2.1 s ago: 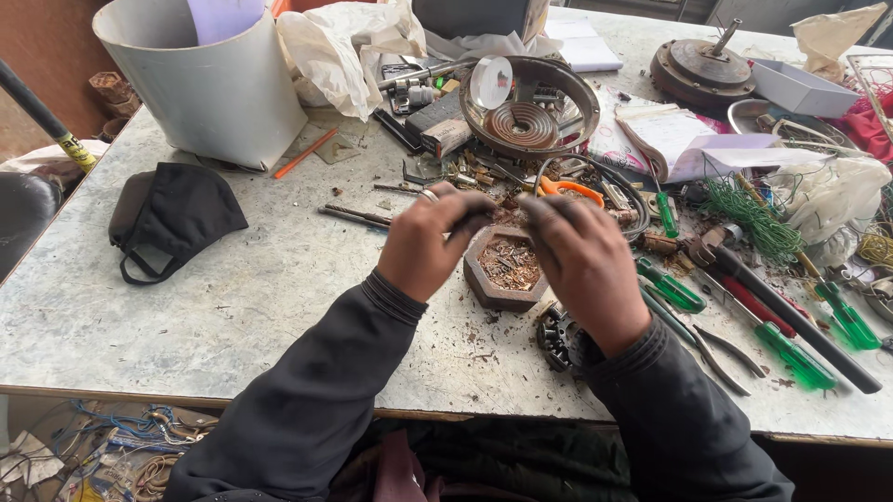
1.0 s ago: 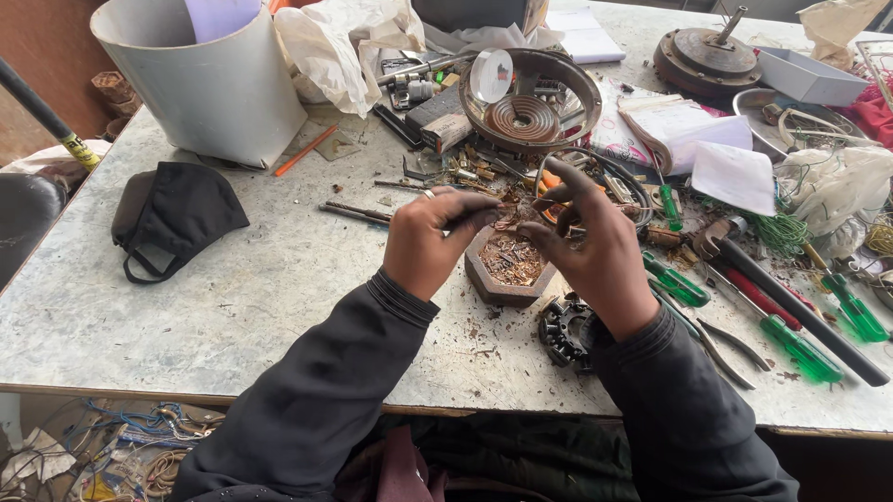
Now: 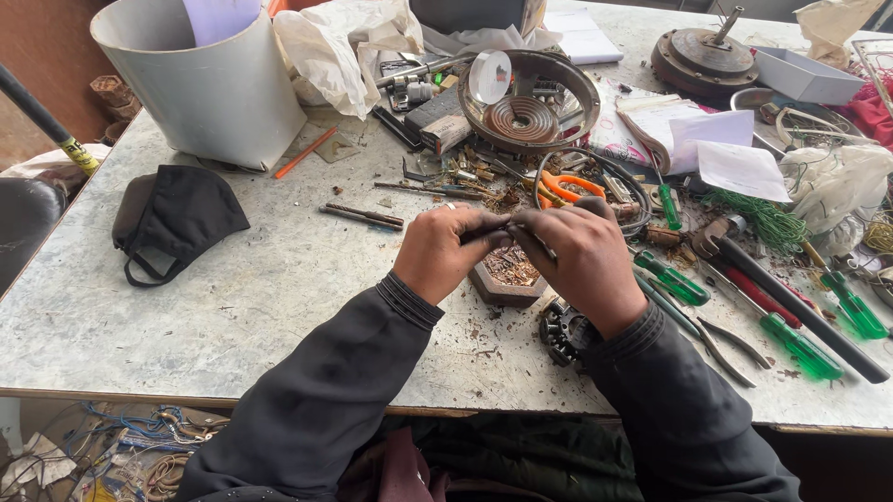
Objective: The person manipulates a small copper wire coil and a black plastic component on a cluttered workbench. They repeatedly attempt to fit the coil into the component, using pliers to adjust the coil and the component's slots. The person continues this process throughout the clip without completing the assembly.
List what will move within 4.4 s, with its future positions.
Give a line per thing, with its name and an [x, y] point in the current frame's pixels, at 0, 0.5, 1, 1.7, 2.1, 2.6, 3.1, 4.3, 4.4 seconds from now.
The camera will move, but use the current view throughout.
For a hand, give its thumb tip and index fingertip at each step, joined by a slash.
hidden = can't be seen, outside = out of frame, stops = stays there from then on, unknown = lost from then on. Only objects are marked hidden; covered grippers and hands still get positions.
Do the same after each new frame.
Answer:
copper wire coil: [508, 227] [485, 202] [501, 227] [513, 218] [508, 227] [482, 203] [505, 217] [510, 235] [510, 238]
left hand: [508, 242]/[507, 220] [474, 196]/[477, 185] [479, 226]/[497, 218] [493, 227]/[500, 206] [497, 239]/[503, 218] [475, 195]/[468, 187] [489, 220]/[498, 212] [493, 234]/[511, 220] [495, 241]/[510, 228]
right hand: [514, 237]/[518, 213] [505, 236]/[506, 182] [528, 234]/[505, 200] [529, 222]/[530, 205] [514, 236]/[516, 211] [517, 231]/[518, 203] [525, 235]/[515, 206] [531, 222]/[523, 210] [525, 232]/[514, 214]

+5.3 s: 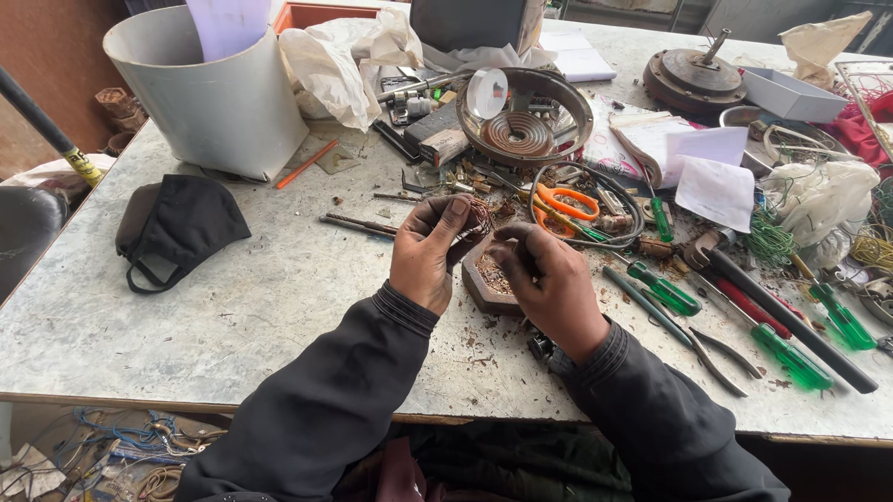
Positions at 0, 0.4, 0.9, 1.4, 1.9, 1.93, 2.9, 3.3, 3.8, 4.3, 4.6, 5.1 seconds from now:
copper wire coil: [474, 216] [489, 230] [502, 237] [491, 228] [504, 240] [505, 238] [491, 230] [513, 222] [501, 234] [502, 237] [497, 234] [494, 232]
left hand: [458, 206]/[460, 202] [471, 218]/[480, 214] [488, 240]/[494, 228] [474, 221]/[482, 214] [496, 252]/[501, 227] [495, 248]/[499, 226] [470, 223]/[477, 219] [493, 237]/[490, 207] [485, 238]/[506, 206] [475, 240]/[510, 206] [490, 247]/[498, 195] [477, 225]/[488, 212]
right hand: [499, 251]/[502, 234] [507, 238]/[521, 229] [518, 245]/[519, 228] [510, 249]/[516, 213] [516, 250]/[512, 226] [516, 249]/[512, 222] [502, 262]/[505, 196] [525, 234]/[521, 201] [503, 246]/[493, 236] [514, 237]/[504, 242] [513, 236]/[505, 236] [519, 229]/[507, 235]

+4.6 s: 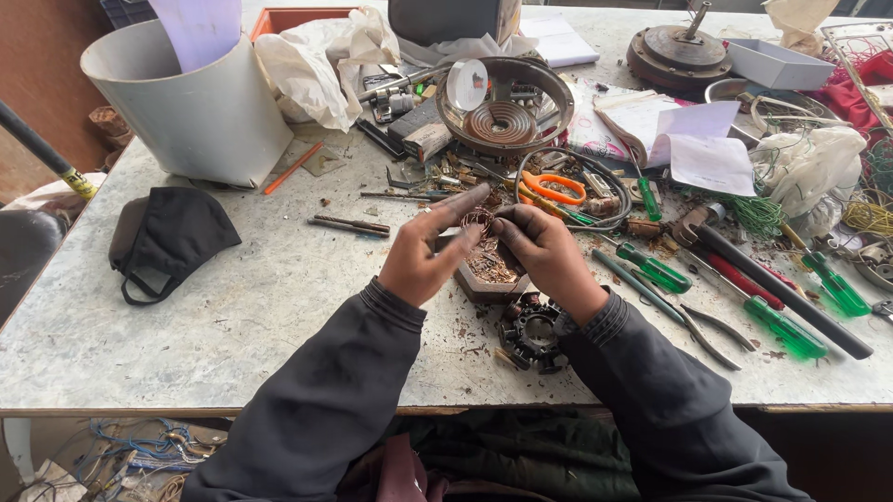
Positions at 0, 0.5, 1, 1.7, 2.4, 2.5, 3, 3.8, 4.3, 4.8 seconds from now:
copper wire coil: [481, 224] [478, 223] [485, 234] [481, 228] [478, 229] [485, 235] [487, 226] [475, 240] [461, 238] [471, 247]
left hand: [473, 237]/[478, 185] [460, 216]/[471, 203] [462, 227]/[475, 216] [470, 223]/[476, 191] [463, 234]/[461, 211] [467, 240]/[468, 216] [467, 238]/[467, 214] [480, 245]/[475, 234] [446, 214]/[457, 223] [461, 224]/[472, 217]
right hand: [498, 225]/[490, 226] [502, 218]/[491, 225] [517, 224]/[503, 230] [480, 240]/[491, 246] [483, 241]/[485, 259] [484, 244]/[473, 251] [495, 253]/[481, 247] [481, 262]/[473, 249] [482, 258]/[470, 243] [485, 258]/[486, 237]

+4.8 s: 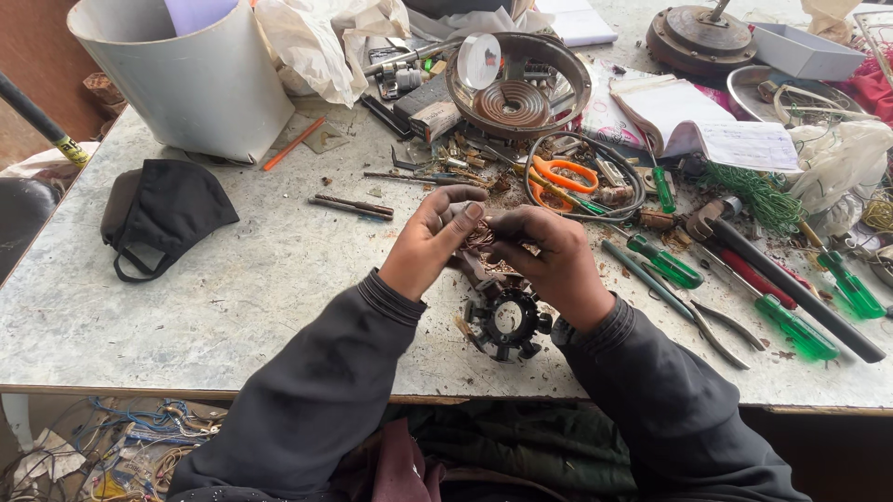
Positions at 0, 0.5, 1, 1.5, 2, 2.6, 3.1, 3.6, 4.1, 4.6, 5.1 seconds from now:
copper wire coil: [480, 234] [490, 216] [487, 220] [497, 225] [504, 221] [482, 215] [490, 219] [496, 224] [503, 208] [536, 207] [578, 179]
black toothed stator ring: [507, 318] [507, 318] [507, 318] [507, 318] [507, 318] [507, 318] [507, 318] [507, 318] [487, 312] [490, 276] [498, 261]
left hand: [471, 210]/[482, 203] [486, 233]/[490, 203] [479, 235]/[489, 210] [483, 230]/[491, 208] [489, 230]/[497, 206] [466, 208]/[472, 199] [476, 227]/[476, 203] [481, 224]/[480, 219] [503, 233]/[503, 213] [516, 273]/[505, 235] [502, 253]/[500, 242]
right hand: [494, 247]/[495, 225] [503, 230]/[503, 218] [505, 228]/[504, 225] [501, 233]/[480, 227] [502, 235]/[493, 226] [503, 244]/[510, 225] [517, 230]/[507, 218] [509, 236]/[512, 206] [515, 223]/[509, 194] [544, 206]/[549, 181] [600, 179]/[602, 158]

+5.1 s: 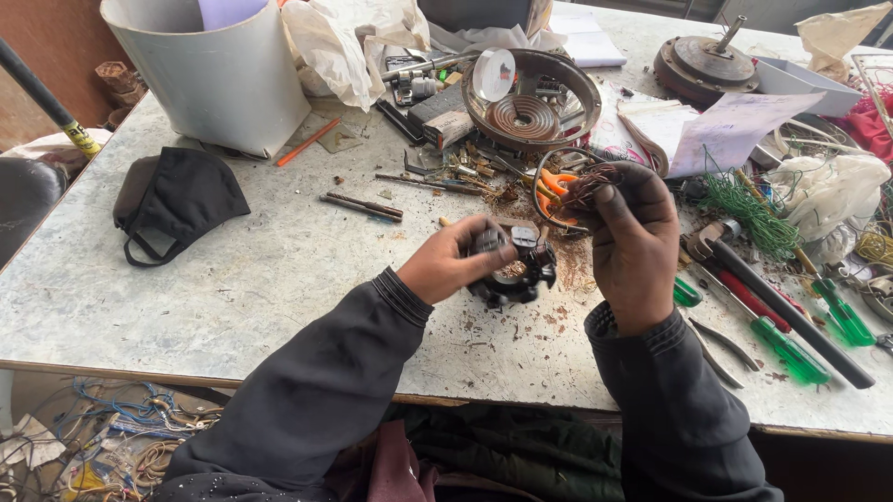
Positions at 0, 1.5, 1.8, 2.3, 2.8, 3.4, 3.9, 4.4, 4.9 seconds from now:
copper wire coil: [589, 190] [526, 222] [509, 245] [502, 241] [499, 250] [500, 252] [496, 247] [512, 254] [524, 255]
black toothed stator ring: [509, 262] [452, 215] [460, 216] [449, 208] [461, 216] [459, 219] [452, 218] [444, 236] [448, 239]
left hand: [511, 257]/[508, 246] [476, 208]/[451, 201] [487, 220]/[458, 207] [481, 215]/[451, 197] [487, 229]/[458, 200] [490, 232]/[459, 205] [481, 212]/[448, 200] [475, 233]/[456, 215] [477, 258]/[462, 235]
right hand: [610, 191]/[613, 170] [545, 217]/[534, 203] [523, 240]/[514, 224] [520, 233]/[509, 220] [516, 238]/[495, 231] [504, 236]/[490, 237] [496, 239]/[486, 242] [518, 242]/[512, 251] [529, 241]/[517, 247]

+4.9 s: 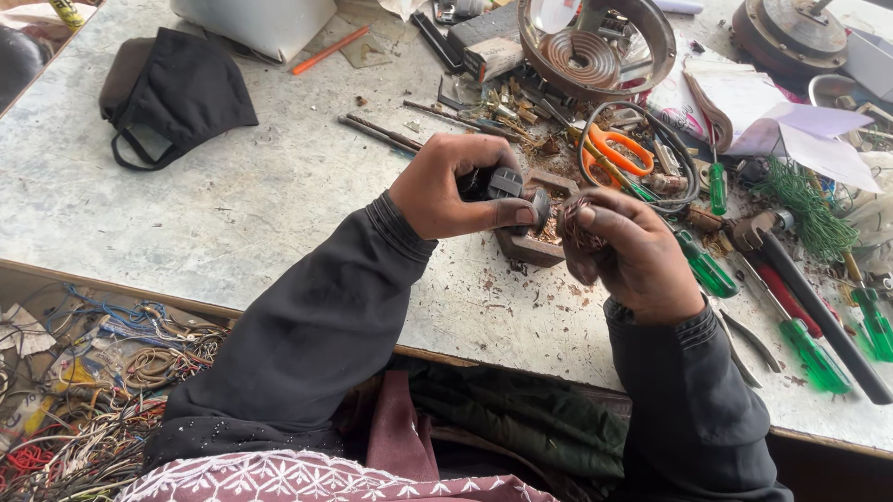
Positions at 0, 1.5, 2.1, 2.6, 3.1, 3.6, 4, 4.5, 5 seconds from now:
copper wire coil: [578, 224] [560, 214] [592, 205] [587, 200] [546, 224] [595, 178] [628, 162] [593, 178] [625, 187]
black toothed stator ring: [504, 195] [520, 169] [521, 182] [502, 165] [511, 165] [545, 181] [584, 198] [543, 201] [554, 221]
left hand: [530, 222]/[513, 192] [528, 209]/[518, 129] [539, 214]/[535, 142] [522, 185]/[512, 140] [520, 185]/[527, 134] [534, 216]/[575, 180] [568, 256]/[588, 203] [523, 209]/[542, 172] [529, 157]/[553, 192]
right hand: [587, 210]/[570, 214] [565, 221]/[552, 208] [611, 201]/[590, 183] [594, 205]/[587, 176] [546, 231]/[539, 203] [590, 178]/[597, 161] [620, 164]/[625, 147] [584, 182]/[587, 156] [618, 186]/[630, 163]

